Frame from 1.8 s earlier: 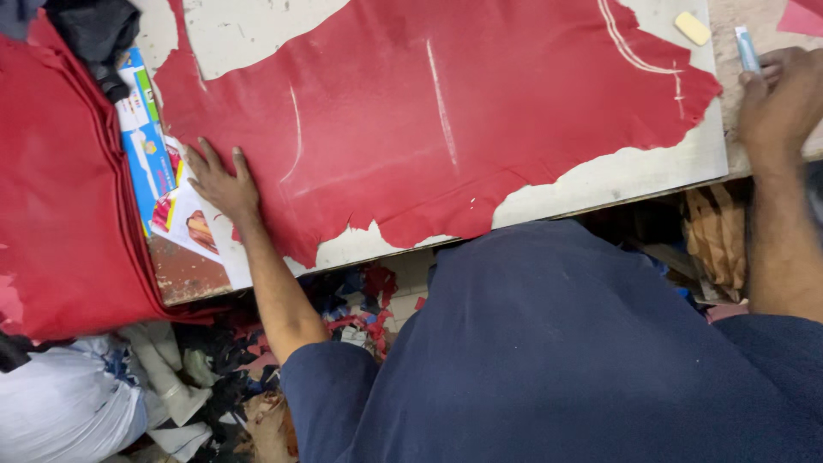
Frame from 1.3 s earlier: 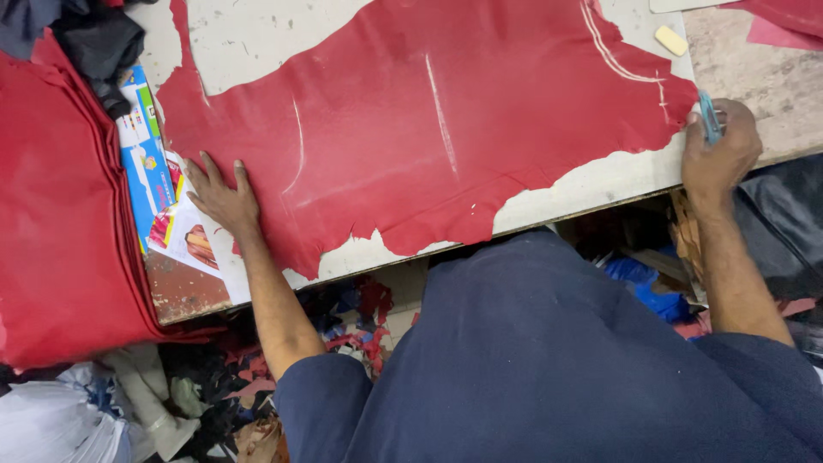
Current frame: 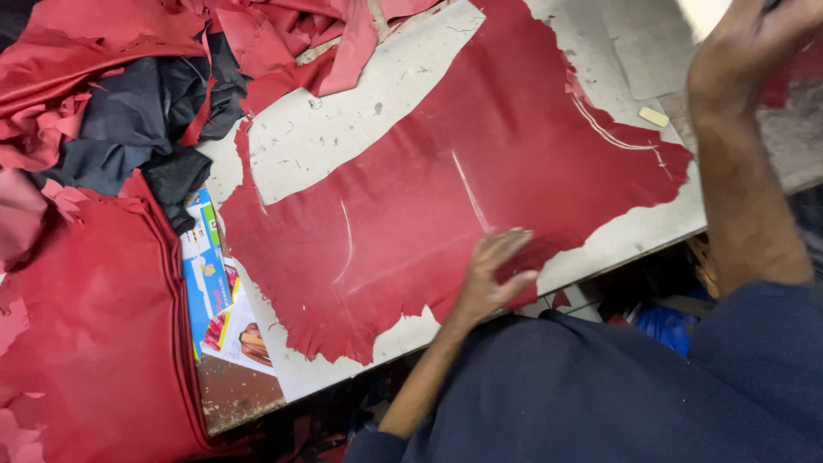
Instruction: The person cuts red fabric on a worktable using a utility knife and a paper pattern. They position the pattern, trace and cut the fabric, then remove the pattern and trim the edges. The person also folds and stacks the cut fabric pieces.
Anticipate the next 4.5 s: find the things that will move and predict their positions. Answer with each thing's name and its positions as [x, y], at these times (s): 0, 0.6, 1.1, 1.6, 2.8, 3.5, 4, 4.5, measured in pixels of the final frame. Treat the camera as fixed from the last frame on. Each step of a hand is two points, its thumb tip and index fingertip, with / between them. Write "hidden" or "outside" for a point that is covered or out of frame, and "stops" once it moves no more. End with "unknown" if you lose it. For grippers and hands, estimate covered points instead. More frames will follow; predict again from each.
teal utility knife: hidden [482, 385] [712, 273] [660, 244] [675, 243] [674, 239] [668, 221] [664, 222]
cream paper pattern with pink printed back: [705, 15] [552, 241] [558, 265] [523, 216] [548, 198] [564, 196] [561, 204] [561, 212]
left hand: [529, 276]/[518, 233] [501, 294]/[480, 265] [475, 301]/[445, 282] [468, 245]/[428, 213] [476, 171]/[445, 148] [477, 174]/[456, 149] [580, 187]/[533, 163] [575, 188]/[527, 166]
right hand: [772, 1]/[784, 16] [485, 400]/[470, 399] [674, 284]/[681, 257] [631, 245]/[642, 226] [663, 238]/[664, 217] [665, 237]/[662, 215] [653, 224]/[649, 199] [650, 226]/[646, 198]

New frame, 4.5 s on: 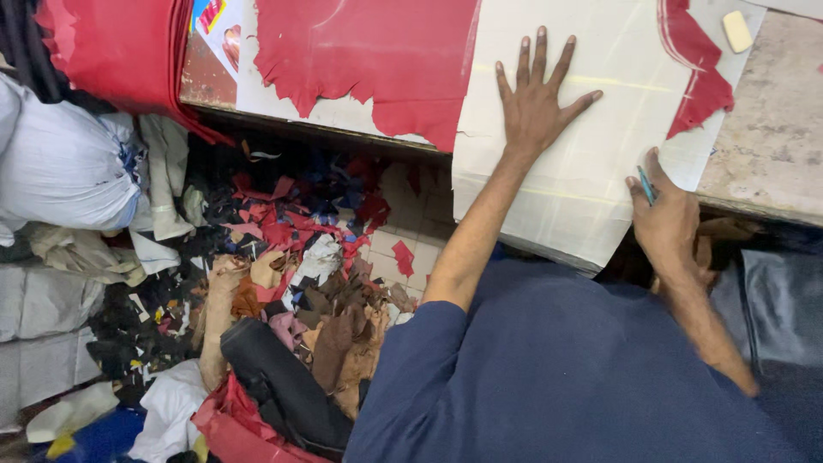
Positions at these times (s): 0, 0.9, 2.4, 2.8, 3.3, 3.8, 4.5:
teal utility knife: [647, 188] [638, 193] [710, 115] [701, 107] [683, 152] [754, 110] outside
cream paper pattern with pink printed back: [559, 109] [572, 100] [575, 62] stops
left hand: [599, 99]/[572, 40] [597, 103]/[572, 41] [646, 148]/[676, 99] [651, 156]/[690, 94] [651, 162]/[706, 86] [653, 100]/[691, 3] [645, 86]/outside
right hand: [628, 181]/[652, 152] [624, 187]/[648, 157] [697, 123]/[722, 98] [694, 113]/[714, 93] [674, 166]/[691, 144] [738, 119]/[757, 93] outside

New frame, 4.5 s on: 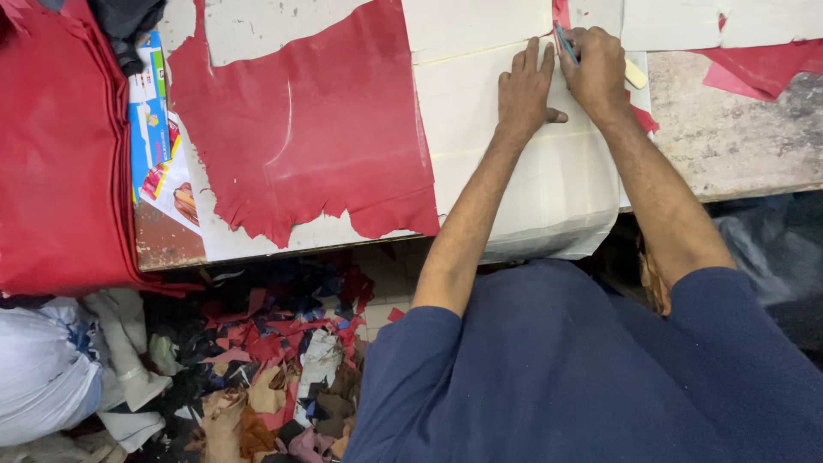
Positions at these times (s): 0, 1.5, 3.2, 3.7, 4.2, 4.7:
teal utility knife: [567, 46] hidden [561, 140] [566, 143] [562, 147] [560, 146]
cream paper pattern with pink printed back: [508, 116] [508, 116] hidden [513, 135] [512, 146] [518, 150]
right hand: [563, 49]/[564, 28] [629, 116]/[609, 101] [554, 161]/[558, 121] [555, 162]/[561, 137] stops

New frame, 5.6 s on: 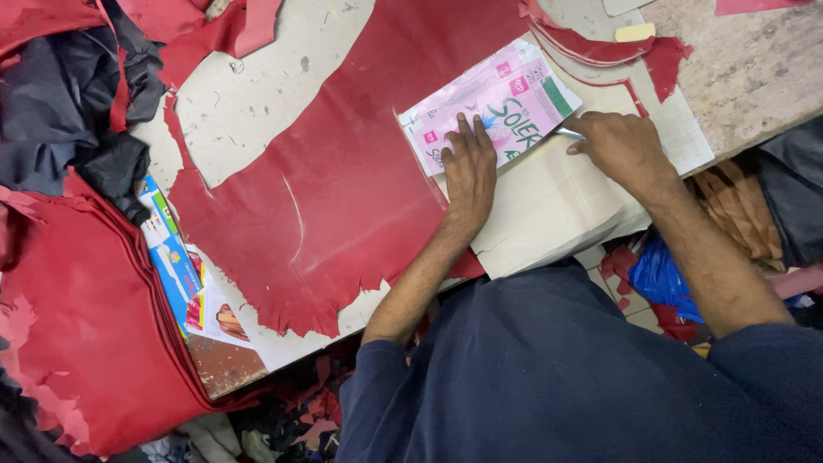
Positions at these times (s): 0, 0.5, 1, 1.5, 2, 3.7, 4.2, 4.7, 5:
teal utility knife: [571, 134] [579, 127] [559, 56] [422, 83] [419, 89] [542, 8] [609, 16] [694, 187] [668, 192]
left hand: [476, 150]/[471, 116] [470, 144]/[479, 109] [505, 155]/[489, 101] [481, 138]/[447, 104] [487, 140]/[442, 102] [482, 150]/[435, 110] [481, 142]/[435, 103] [471, 133]/[474, 104] [477, 152]/[487, 125]
right hand: [571, 150]/[565, 125] [576, 145]/[569, 115] [580, 64]/[559, 51] [429, 77]/[424, 80] [430, 81]/[426, 82] [556, 9]/[549, 8] [628, 28]/[622, 25] [663, 188]/[675, 179] [657, 191]/[659, 185]

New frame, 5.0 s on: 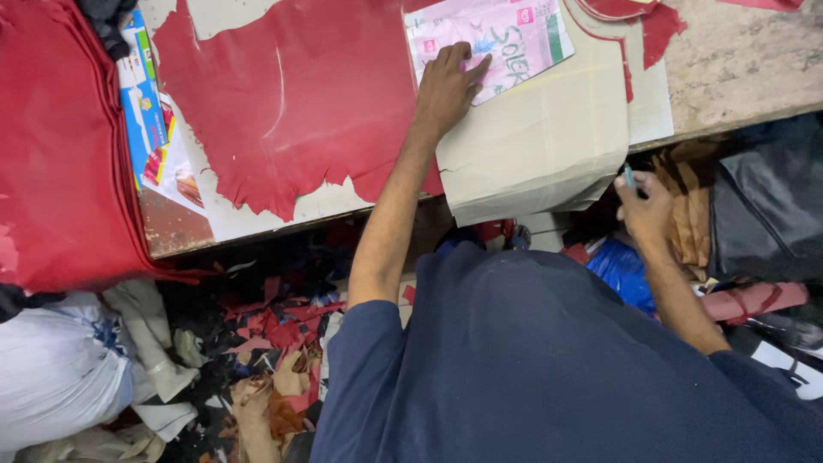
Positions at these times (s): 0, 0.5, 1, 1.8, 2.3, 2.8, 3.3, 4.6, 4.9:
teal utility knife: [630, 179] [534, 195] [448, 161] [430, 168] [417, 177] [402, 173] [401, 165] [629, 171] [696, 79]
left hand: [471, 87]/[488, 61] [449, 80]/[480, 54] [463, 92]/[481, 85] [464, 114]/[482, 101] [458, 125]/[478, 117] [451, 141]/[471, 125] [450, 141]/[471, 123] [469, 93]/[476, 55] [467, 70]/[461, 9]
right hand: [621, 175]/[625, 172] [540, 205]/[543, 187] [454, 172]/[461, 152] [436, 159]/[449, 142] [428, 166]/[444, 156] [418, 168]/[438, 167] [417, 159]/[433, 161] [617, 176]/[636, 166] [698, 98]/[714, 62]

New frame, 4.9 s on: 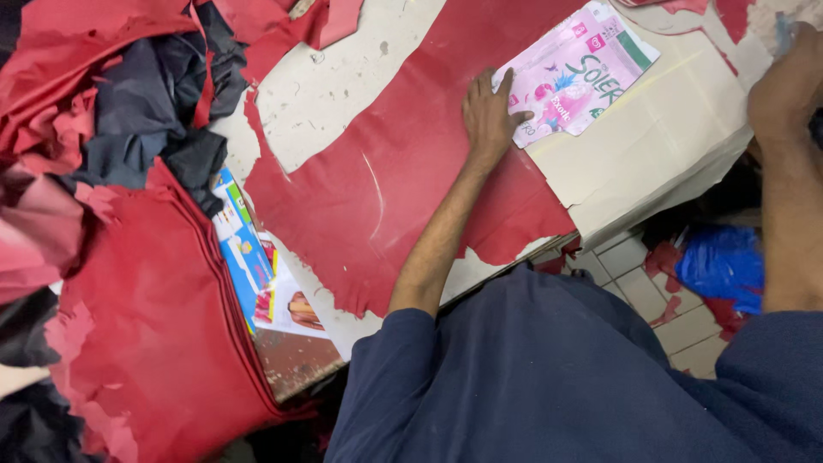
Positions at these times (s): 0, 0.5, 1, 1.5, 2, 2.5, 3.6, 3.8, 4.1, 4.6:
cream paper pattern with pink printed back: [615, 118] [615, 118] [615, 118] [639, 123] [682, 154] [656, 425] [458, 207] [453, 201] [450, 195] [453, 186]
left hand: [530, 114]/[509, 66] [519, 96]/[505, 58] [527, 108]/[468, 104] [516, 97]/[492, 102] [601, 209]/[558, 175] [357, 453]/[333, 445] [394, 199]/[371, 183] [397, 202]/[374, 186] [399, 205]/[376, 189] [391, 210]/[370, 194]
right hand: [787, 52]/[791, 17] [666, 114]/[680, 83] [578, 203]/[586, 151] [574, 199]/[590, 129] [627, 200]/[603, 170] [678, 365]/[629, 357] [485, 156]/[494, 120] [488, 162]/[496, 125] [495, 169]/[499, 127] [508, 164]/[495, 130]

